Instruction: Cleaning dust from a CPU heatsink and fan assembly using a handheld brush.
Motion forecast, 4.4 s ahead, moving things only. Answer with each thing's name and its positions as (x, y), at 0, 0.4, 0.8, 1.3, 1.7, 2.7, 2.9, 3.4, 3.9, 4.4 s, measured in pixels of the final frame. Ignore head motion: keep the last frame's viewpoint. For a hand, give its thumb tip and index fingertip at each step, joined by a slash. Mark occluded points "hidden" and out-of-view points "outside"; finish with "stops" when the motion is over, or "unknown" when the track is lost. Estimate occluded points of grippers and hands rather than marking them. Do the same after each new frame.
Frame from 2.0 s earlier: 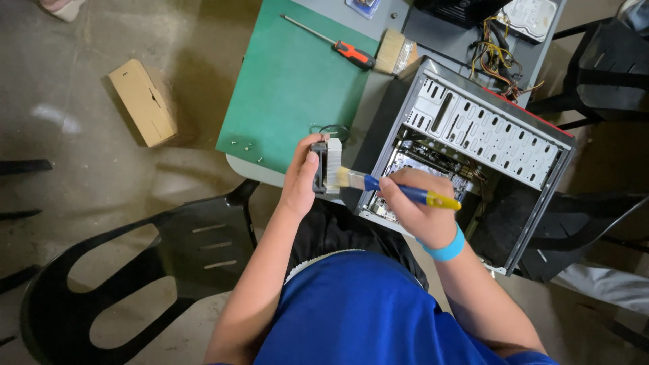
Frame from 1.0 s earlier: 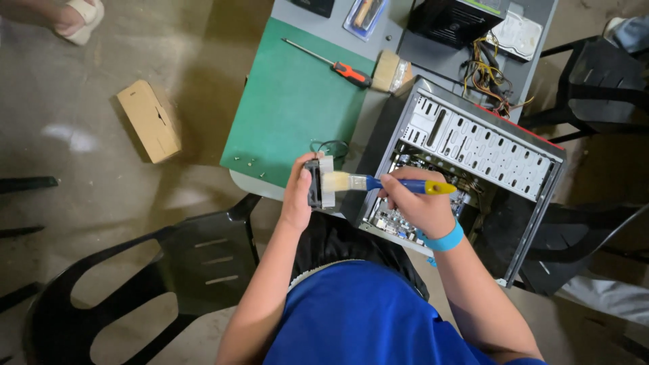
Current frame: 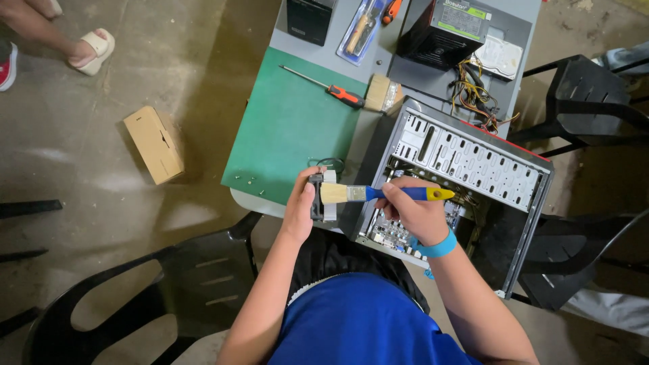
brush with blue and yellow handle: (385, 194) (386, 200) (386, 204) (391, 194) (392, 195) (402, 205) (386, 199) (390, 201) (391, 204) (395, 212)
left hand: (309, 182)/(323, 171) (308, 186)/(322, 174) (315, 185)/(324, 171) (313, 182)/(326, 171) (311, 184)/(324, 174) (298, 187)/(313, 166) (302, 188)/(318, 169) (307, 192)/(324, 174) (308, 190)/(324, 173) (317, 192)/(328, 174)
right hand: (385, 185)/(380, 202) (383, 191)/(380, 205) (380, 195)/(376, 212) (389, 184)/(386, 202) (390, 186)/(385, 203) (399, 196)/(397, 216) (383, 190)/(378, 207) (390, 191)/(384, 209) (392, 196)/(386, 209) (385, 204)/(381, 215)

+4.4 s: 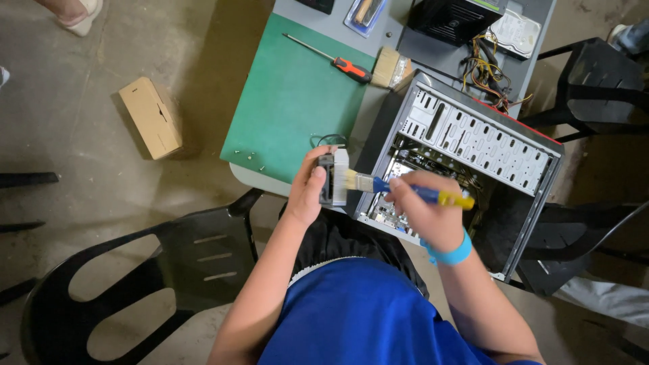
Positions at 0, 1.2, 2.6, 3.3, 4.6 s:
brush with blue and yellow handle: (403, 190) (393, 189) (406, 204) (394, 192) (395, 189)
left hand: (322, 167)/(333, 150) (306, 165)/(328, 150) (325, 166)/(339, 149) (314, 163)/(333, 147) (313, 160)/(336, 146)
right hand: (393, 180)/(387, 192) (390, 180)/(385, 196) (399, 194)/(394, 210) (396, 183)/(388, 195) (398, 180)/(392, 192)

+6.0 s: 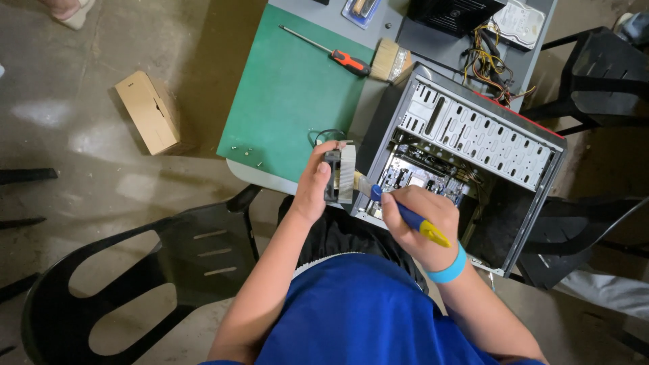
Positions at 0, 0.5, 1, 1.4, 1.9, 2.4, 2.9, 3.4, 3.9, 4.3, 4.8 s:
brush with blue and yellow handle: (394, 206) (408, 177) (403, 181) (399, 201) (409, 186) (400, 185) (405, 196) (399, 191) (401, 186) (408, 182) (403, 176)
left hand: (326, 164)/(341, 147) (313, 159)/(334, 143) (312, 159)/(334, 145) (321, 163)/(340, 146) (322, 159)/(345, 143) (314, 159)/(339, 141) (319, 159)/(340, 143) (320, 153)/(339, 138) (319, 150)/(339, 140) (326, 155)/(347, 143) (325, 157)/(347, 143)
right hand: (385, 196)/(384, 202) (418, 168)/(408, 179) (400, 173)/(395, 185) (390, 192)/(389, 201) (418, 178)/(413, 188) (403, 178)/(397, 190) (389, 185)/(386, 197) (399, 180)/(390, 198) (402, 176)/(395, 194) (410, 172)/(404, 189) (402, 165)/(395, 178)

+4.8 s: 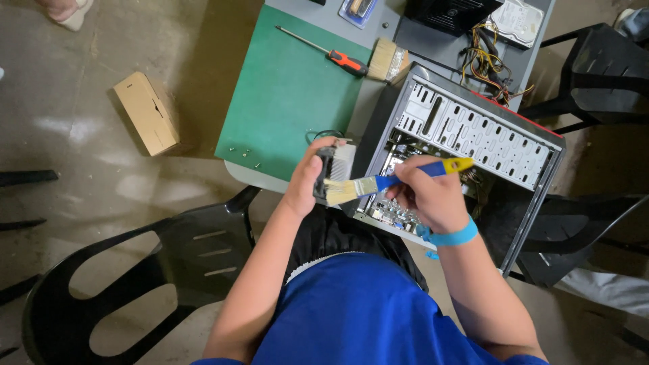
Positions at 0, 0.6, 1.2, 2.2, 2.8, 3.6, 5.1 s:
CPU heatsink with black fan: (335, 172) (334, 171) (338, 176) (334, 173) (337, 172) (340, 178) (321, 166)
brush with blue and yellow handle: (399, 177) (394, 191) (407, 207) (400, 182) (398, 184) (407, 181) (423, 179)
left hand: (320, 159)/(343, 145) (316, 155)/(336, 142) (324, 162)/(344, 148) (314, 157)/(337, 142) (322, 161)/(337, 145) (325, 166)/(346, 150) (291, 150)/(322, 132)
right hand: (398, 167)/(391, 179) (391, 182)/(386, 196) (398, 199)/(397, 206) (405, 176)/(398, 186) (404, 173)/(396, 185) (411, 172)/(404, 186) (430, 172)/(422, 184)

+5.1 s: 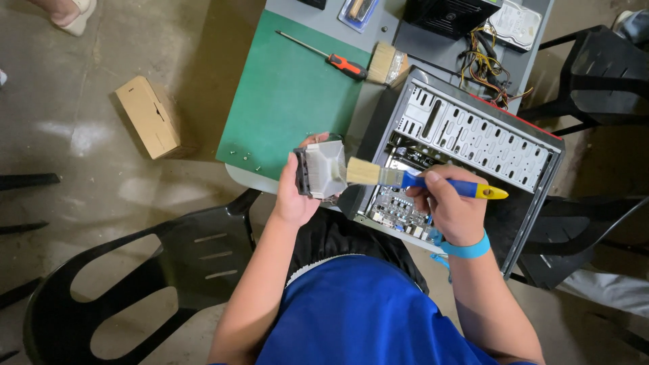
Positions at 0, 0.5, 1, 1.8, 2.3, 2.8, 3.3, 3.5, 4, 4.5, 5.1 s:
CPU heatsink with black fan: (321, 169) (324, 165) (330, 169) (330, 177) (337, 178) (328, 174) (330, 175) (334, 178) (328, 173) (331, 175) (326, 170)
brush with blue and yellow handle: (423, 181) (442, 178) (413, 168) (404, 178) (403, 176) (398, 170) (393, 193) (394, 178) (397, 175) (393, 182) (403, 186)
left hand: (292, 153)/(322, 135) (305, 142)/(326, 133) (318, 156)/(328, 143) (318, 156)/(331, 149) (322, 153)/(345, 148) (307, 148)/(336, 143) (312, 153)/(338, 148) (317, 152)/(344, 146) (311, 151)/(338, 143) (310, 150)/(343, 147) (297, 143)/(337, 142)
right hand: (430, 175)/(422, 187) (463, 164)/(441, 167) (416, 166)/(407, 160) (398, 174)/(394, 171) (407, 172)/(395, 173) (403, 166)/(394, 165) (381, 191)/(379, 186) (399, 173)/(389, 174) (399, 171)/(392, 169) (393, 178)/(384, 177) (409, 182)/(400, 179)

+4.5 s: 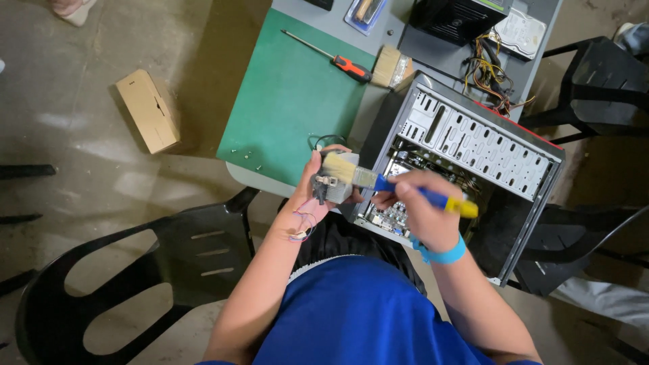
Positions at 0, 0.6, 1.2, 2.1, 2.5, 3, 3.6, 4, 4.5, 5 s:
CPU heatsink with black fan: (335, 177) (330, 172) (333, 175) (333, 173) (331, 175) (329, 175) (322, 175) (329, 170) (331, 169) (335, 175)
left hand: (314, 152)/(347, 150) (302, 144)/(342, 144) (304, 147)/(348, 146) (306, 141)/(345, 145) (304, 150)/(343, 146) (309, 149)/(339, 144) (295, 146)/(332, 146) (303, 138)/(341, 136) (312, 142)/(343, 137) (316, 148)/(348, 148)
right hand: (398, 183)/(389, 182) (413, 188)/(404, 184) (404, 175)/(395, 174) (422, 180)/(410, 179) (393, 179)/(386, 176) (411, 179)/(399, 180) (389, 188)/(379, 187) (407, 186)/(394, 185) (397, 174)/(389, 171) (398, 183)/(390, 180)

